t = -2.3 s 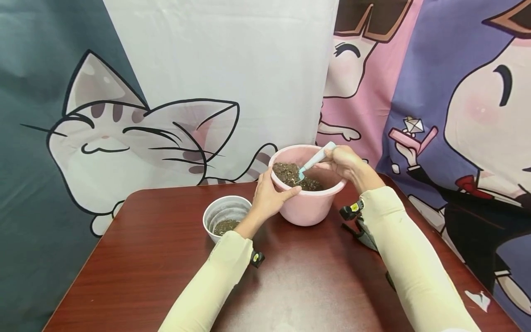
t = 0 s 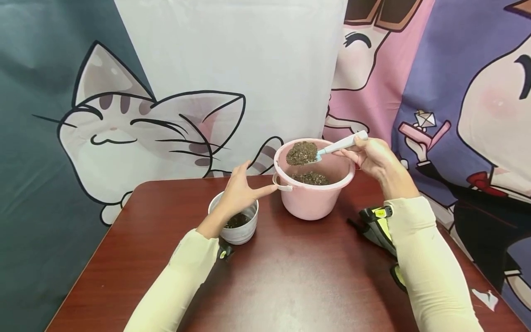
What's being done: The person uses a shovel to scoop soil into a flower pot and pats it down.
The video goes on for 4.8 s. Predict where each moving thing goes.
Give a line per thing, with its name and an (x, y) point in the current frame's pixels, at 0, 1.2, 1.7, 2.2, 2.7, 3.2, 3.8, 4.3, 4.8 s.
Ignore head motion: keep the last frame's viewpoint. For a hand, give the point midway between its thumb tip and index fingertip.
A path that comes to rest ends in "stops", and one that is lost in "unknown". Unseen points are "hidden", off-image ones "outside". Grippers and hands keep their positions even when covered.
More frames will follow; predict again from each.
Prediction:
small light blue shovel: (324, 151) (284, 165) (270, 175) (265, 181) (265, 182) (263, 184) (265, 180) (272, 176) (329, 149)
left hand: (261, 172) (221, 209) (222, 212) (222, 212) (222, 212) (222, 212) (222, 212) (222, 212) (229, 205)
right hand: (351, 135) (310, 145) (294, 156) (286, 161) (283, 163) (278, 163) (274, 162) (289, 156) (351, 136)

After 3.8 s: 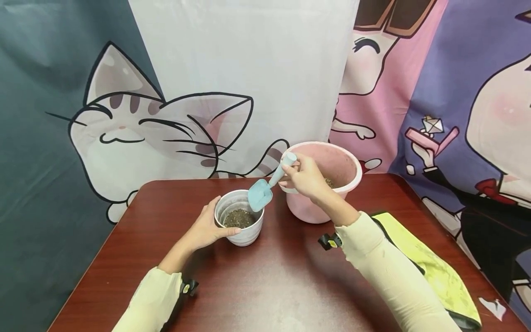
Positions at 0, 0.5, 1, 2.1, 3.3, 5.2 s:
small light blue shovel: (272, 183) (280, 178) (336, 153) (332, 166) (324, 172) (314, 177)
left hand: (228, 213) (228, 213) (236, 206) (297, 173) stops
right hand: (281, 164) (297, 159) (359, 140) (344, 152) (333, 161) (321, 160)

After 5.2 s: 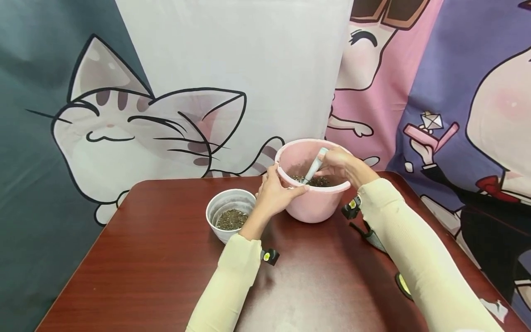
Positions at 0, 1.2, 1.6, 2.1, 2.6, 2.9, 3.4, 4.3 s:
small light blue shovel: (309, 175) (313, 166) (314, 163) (319, 159) (325, 159) (327, 159) (329, 159) (304, 158)
left hand: (292, 175) (292, 175) (291, 174) (288, 175) (241, 195) (219, 208) (220, 212) (220, 212)
right hand: (317, 158) (330, 147) (334, 144) (342, 142) (350, 143) (353, 143) (355, 143) (331, 140)

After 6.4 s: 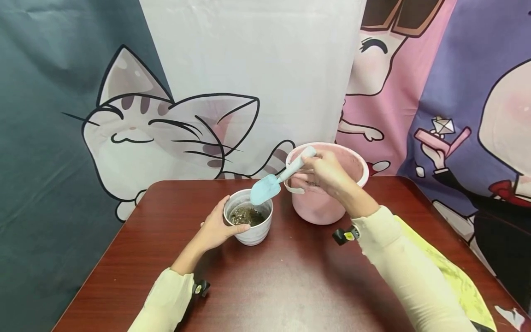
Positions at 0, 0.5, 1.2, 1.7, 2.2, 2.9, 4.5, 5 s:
small light blue shovel: (281, 178) (335, 144) (337, 164) (334, 168) (341, 163) (337, 170) hidden hidden
right hand: (300, 157) (356, 128) (350, 146) (345, 150) (347, 147) (342, 157) unknown

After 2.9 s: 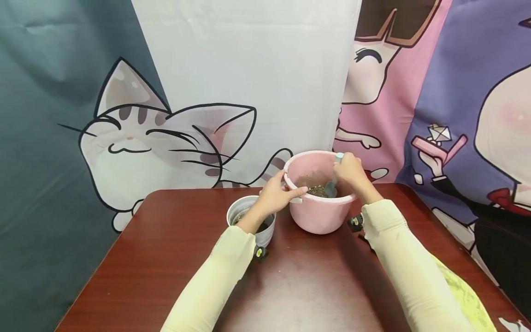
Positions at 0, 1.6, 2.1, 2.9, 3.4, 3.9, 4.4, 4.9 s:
small light blue shovel: (334, 179) hidden hidden (317, 182) (318, 181) (326, 173) (332, 170) (335, 168)
left hand: (298, 178) (297, 178) (297, 178) (297, 178) (297, 178) (296, 178) (284, 179) (247, 201)

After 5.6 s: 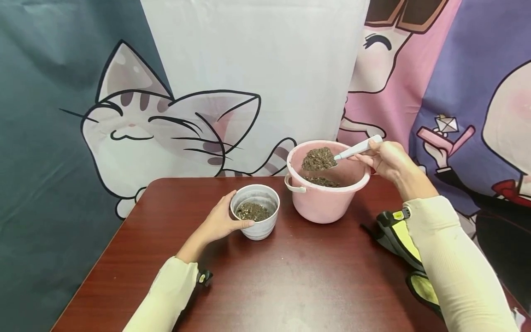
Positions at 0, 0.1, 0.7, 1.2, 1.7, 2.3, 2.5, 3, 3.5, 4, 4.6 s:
small light blue shovel: (340, 156) (340, 156) (333, 154) (315, 157) (296, 164) (285, 172) (284, 172) (280, 176) (279, 176) (282, 174) (292, 171)
right hand: (366, 140) (366, 140) (360, 137) (340, 138) (320, 144) (302, 149) (298, 150) (297, 153) (294, 154) (291, 153) (313, 148)

